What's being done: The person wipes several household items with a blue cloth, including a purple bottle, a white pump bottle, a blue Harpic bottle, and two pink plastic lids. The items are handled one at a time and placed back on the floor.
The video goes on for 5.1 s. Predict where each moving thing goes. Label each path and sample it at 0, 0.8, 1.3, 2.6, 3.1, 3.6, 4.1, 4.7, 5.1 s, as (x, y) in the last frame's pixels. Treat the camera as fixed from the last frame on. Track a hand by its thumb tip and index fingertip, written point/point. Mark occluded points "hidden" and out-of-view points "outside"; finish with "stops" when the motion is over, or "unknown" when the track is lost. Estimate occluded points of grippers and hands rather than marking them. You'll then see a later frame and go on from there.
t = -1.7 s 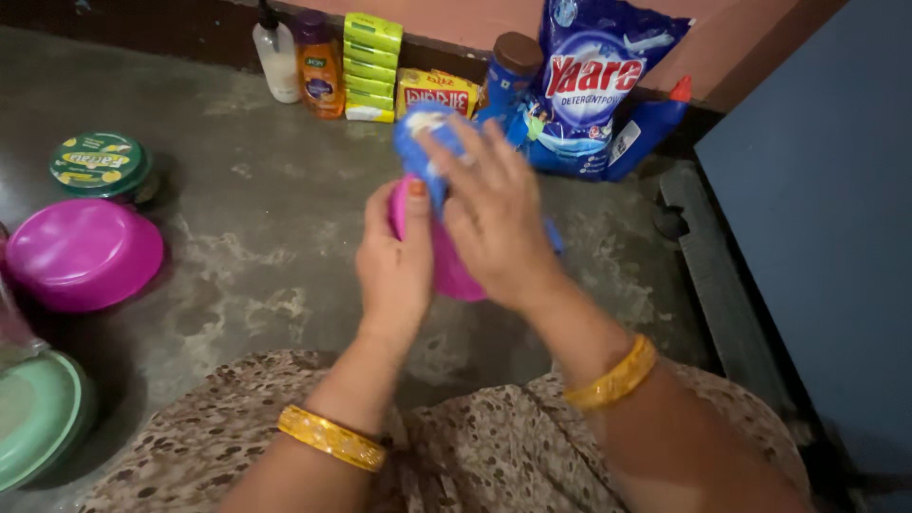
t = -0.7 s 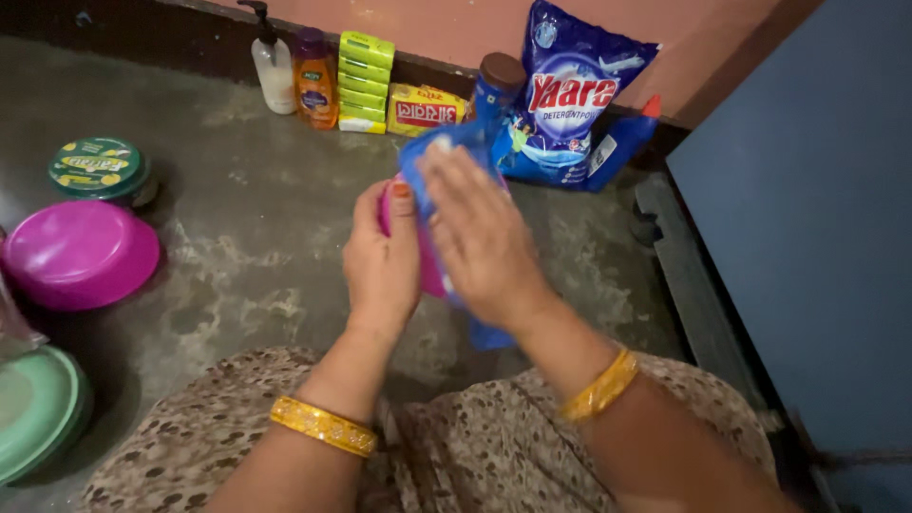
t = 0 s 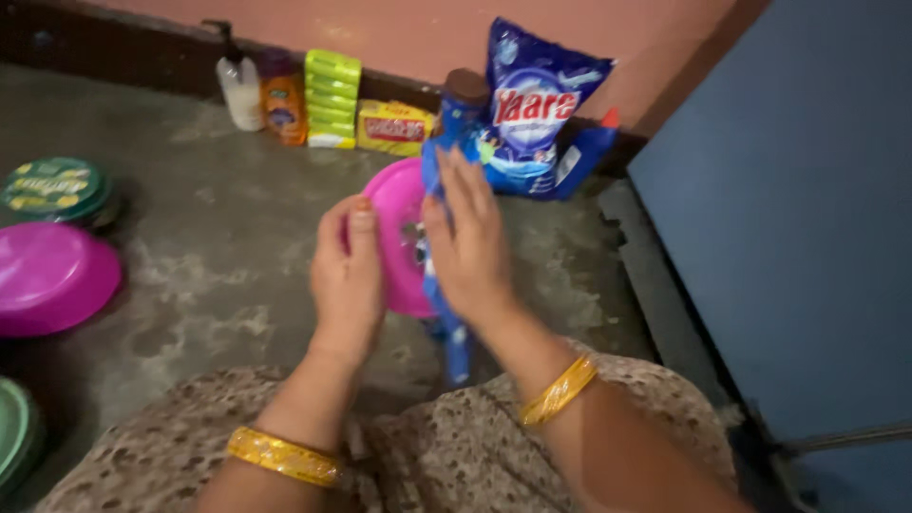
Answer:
pink round Farrata tub: (410, 235) (418, 231) (387, 239) (394, 212) (428, 229) (393, 265) (393, 282) (389, 265) (371, 297)
blue cloth with white pattern: (442, 264) (445, 194) (407, 240) (411, 284) (474, 302) (437, 332) (415, 328) (423, 341) (403, 312)
left hand: (358, 205)/(356, 199) (402, 261)/(397, 228) (398, 269)/(370, 212) (389, 260)/(362, 210) (384, 266)/(385, 219) (350, 233)/(402, 226) (370, 256)/(417, 249) (375, 250)/(430, 247) (352, 246)/(402, 236)
right hand: (425, 195)/(436, 142) (418, 232)/(412, 174) (395, 223)/(381, 171) (413, 245)/(416, 190) (499, 204)/(479, 206) (424, 318)/(422, 267) (391, 298)/(391, 239) (385, 299)/(384, 244) (368, 285)/(384, 199)

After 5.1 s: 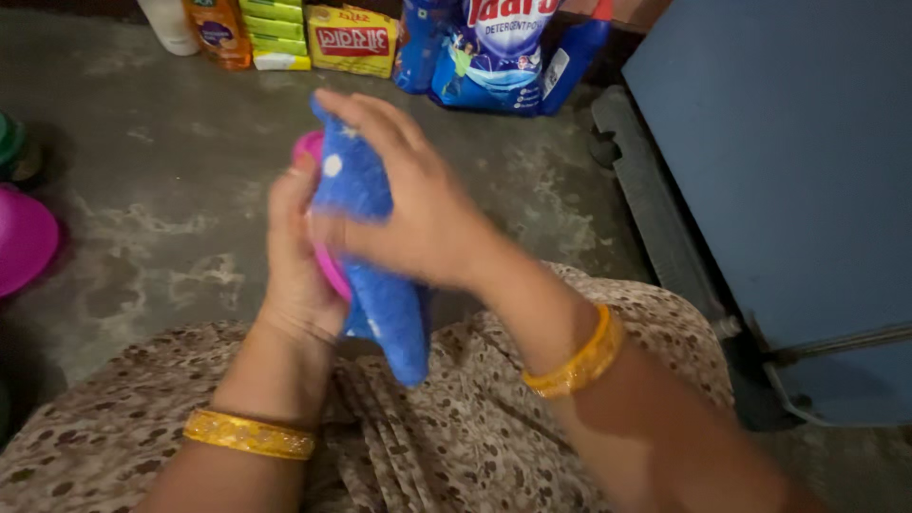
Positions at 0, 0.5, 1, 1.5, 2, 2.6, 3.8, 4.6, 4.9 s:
pink round Farrata tub: (331, 221) (316, 189) (365, 150) (365, 185) (390, 182) (407, 236) (355, 163) (377, 141) (413, 179)
blue cloth with white pattern: (368, 235) (358, 255) (455, 192) (399, 182) (436, 146) (423, 166) (447, 172) (473, 183) (502, 150)
left hand: (295, 158)/(361, 147) (233, 148)/(286, 137) (332, 167)/(347, 152) (388, 236)/(343, 176) (415, 222)/(360, 174) (410, 245)/(379, 170) (322, 172)/(324, 146) (358, 179)/(365, 168) (385, 202)/(367, 166)
right hand: (320, 204)/(328, 94) (363, 210)/(377, 136) (432, 146)/(427, 68) (341, 155)/(340, 94) (411, 93)/(408, 75) (399, 204)/(376, 134) (400, 151)/(408, 134) (447, 170)/(437, 154) (474, 167)/(468, 138)

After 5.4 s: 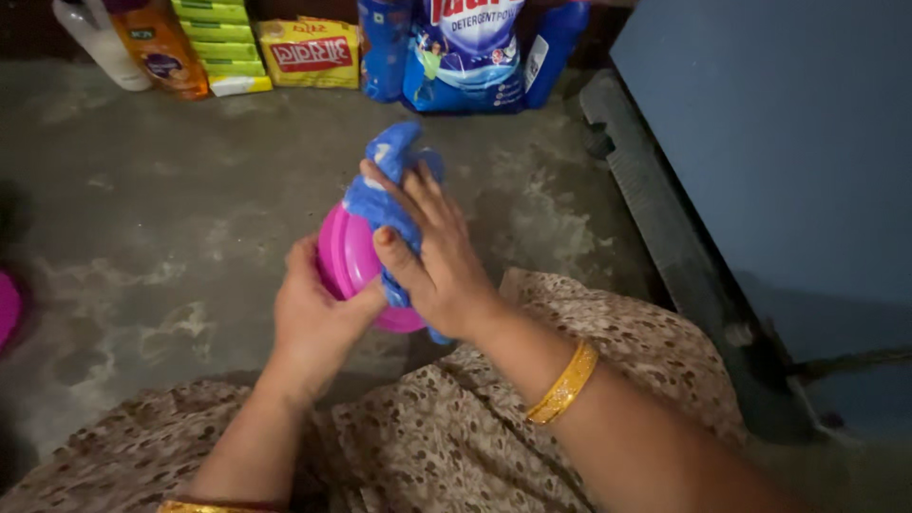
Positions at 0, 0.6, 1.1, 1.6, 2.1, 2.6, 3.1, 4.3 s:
pink round Farrata tub: (370, 264) (338, 218) (365, 240) (347, 218) (392, 234) (375, 291) (361, 224) (363, 261)
blue cloth with white pattern: (390, 207) (375, 246) (400, 254) (392, 242) (449, 253) (428, 259) (444, 260) (391, 192)
left hand: (385, 276)/(335, 237) (351, 253)/(306, 227) (379, 271)/(345, 229) (331, 244)/(318, 222) (370, 268)/(343, 222) (402, 316)/(364, 246) (369, 264)/(340, 232) (388, 297)/(332, 250)
right hand: (370, 251)/(365, 171) (360, 276)/(364, 193) (390, 232)/(368, 169) (371, 253)/(381, 173) (445, 167)/(431, 184) (394, 289)/(404, 218) (462, 189)/(423, 194) (385, 218)/(369, 165)

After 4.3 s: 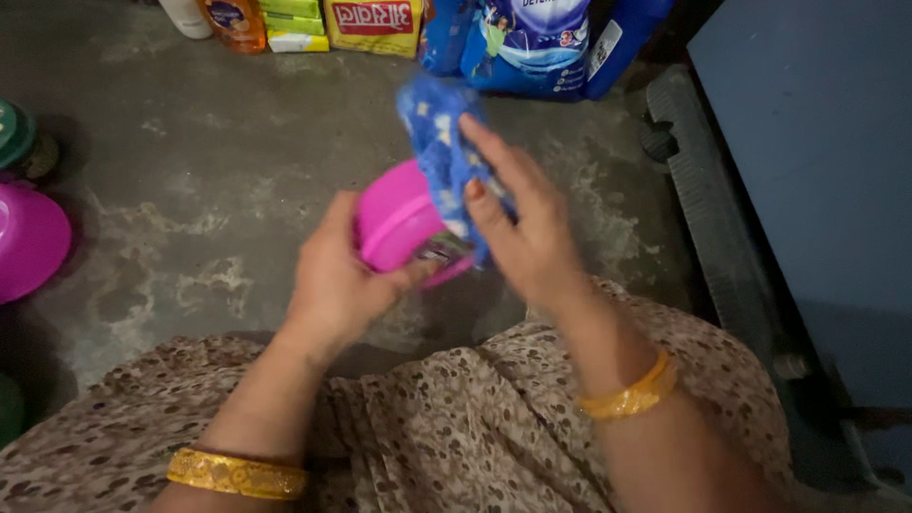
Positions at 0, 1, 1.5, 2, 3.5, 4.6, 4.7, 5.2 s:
pink round Farrata tub: (413, 224) (416, 244) (378, 171) (425, 133) (438, 96) (444, 105) stops
pink round Farrata tub: (26, 239) (26, 239) (26, 239) (26, 239) (26, 239) outside outside (91, 146)
blue cloth with white pattern: (447, 157) (460, 198) (499, 210) (453, 240) stops
left hand: (436, 265)/(382, 208) (437, 271)/(390, 194) (369, 189)/(354, 171) (409, 138)/(402, 147) (366, 166)/(321, 151) (59, 225)/(23, 188) (106, 220)/(84, 180) (223, 173)/(151, 168)
right hand: (457, 180)/(444, 121) (453, 246)/(456, 164) (512, 165)/(495, 169) (463, 136)/(461, 122) (412, 125)/(416, 94) (57, 206)/(88, 184) (93, 186)/(143, 162) (278, 167)/(294, 143)

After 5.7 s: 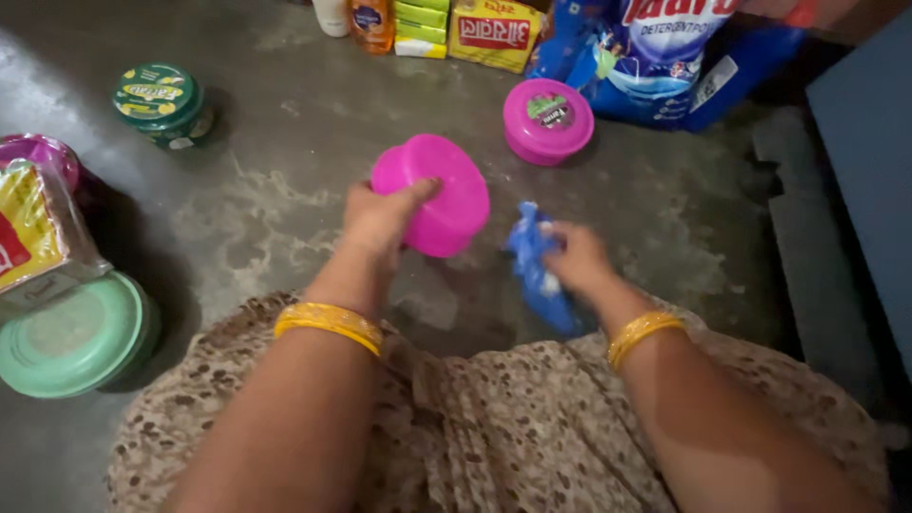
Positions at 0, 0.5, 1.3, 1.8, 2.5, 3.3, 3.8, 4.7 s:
pink round Farrata tub: (432, 195) (486, 211) (536, 257) (575, 224) (526, 265) (541, 239) (552, 226) (488, 254)
blue cloth with white pattern: (542, 268) (527, 196) (513, 195) (575, 217) (566, 231) (571, 174) (619, 158) (633, 172)
left hand: (433, 182)/(391, 180) (484, 197)/(447, 198) (536, 243)/(529, 199) (540, 263)/(533, 214) (530, 286)/(518, 210) (534, 257)/(512, 203) (552, 234)/(492, 173) (484, 283)/(468, 225)
right hand: (544, 256)/(545, 225) (502, 266)/(516, 182) (510, 222)/(502, 181) (491, 250)/(480, 216) (531, 262)/(521, 205) (573, 200)/(557, 165) (684, 136)/(665, 126) (726, 115)/(697, 111)

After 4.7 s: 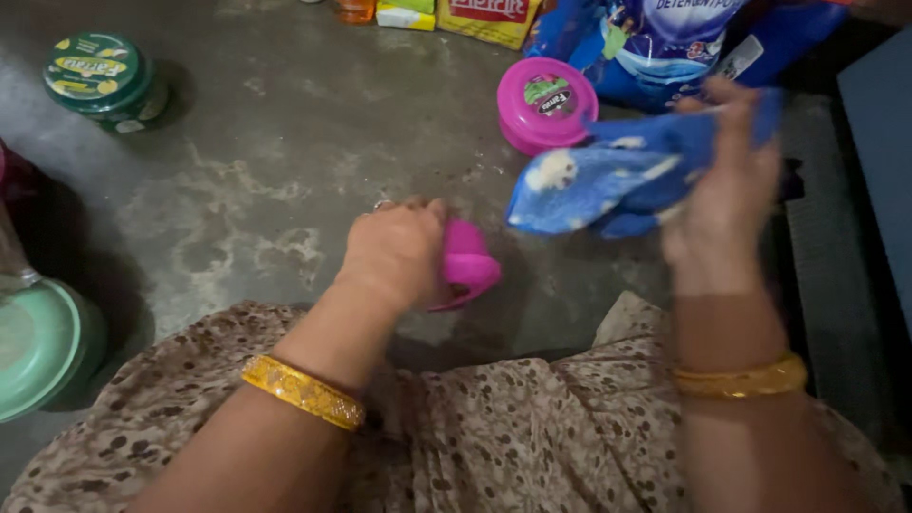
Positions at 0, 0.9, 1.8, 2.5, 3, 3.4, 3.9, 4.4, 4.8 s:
pink round Farrata tub: (456, 264) (481, 167) (513, 191) (509, 141) (479, 182) (453, 177) (450, 169) (479, 161) (497, 145)
blue cloth with white pattern: (634, 171) (541, 223) (597, 205) (582, 215) (548, 228) (509, 223) (486, 220) (483, 222) (572, 234)
left hand: (455, 289)/(437, 220) (463, 165)/(460, 149) (484, 164)/(466, 146) (475, 148)/(470, 143) (440, 151)/(454, 158) (410, 113)/(482, 132) (387, 119)/(461, 121) (429, 130)/(500, 146) (473, 170)/(469, 150)
right hand: (748, 99)/(712, 92) (534, 163)/(527, 148) (565, 179)/(545, 160) (548, 177)/(538, 150) (548, 165)/(533, 141) (489, 231)/(509, 148) (469, 255)/(502, 162) (462, 230)/(530, 133) (566, 186)/(543, 147)

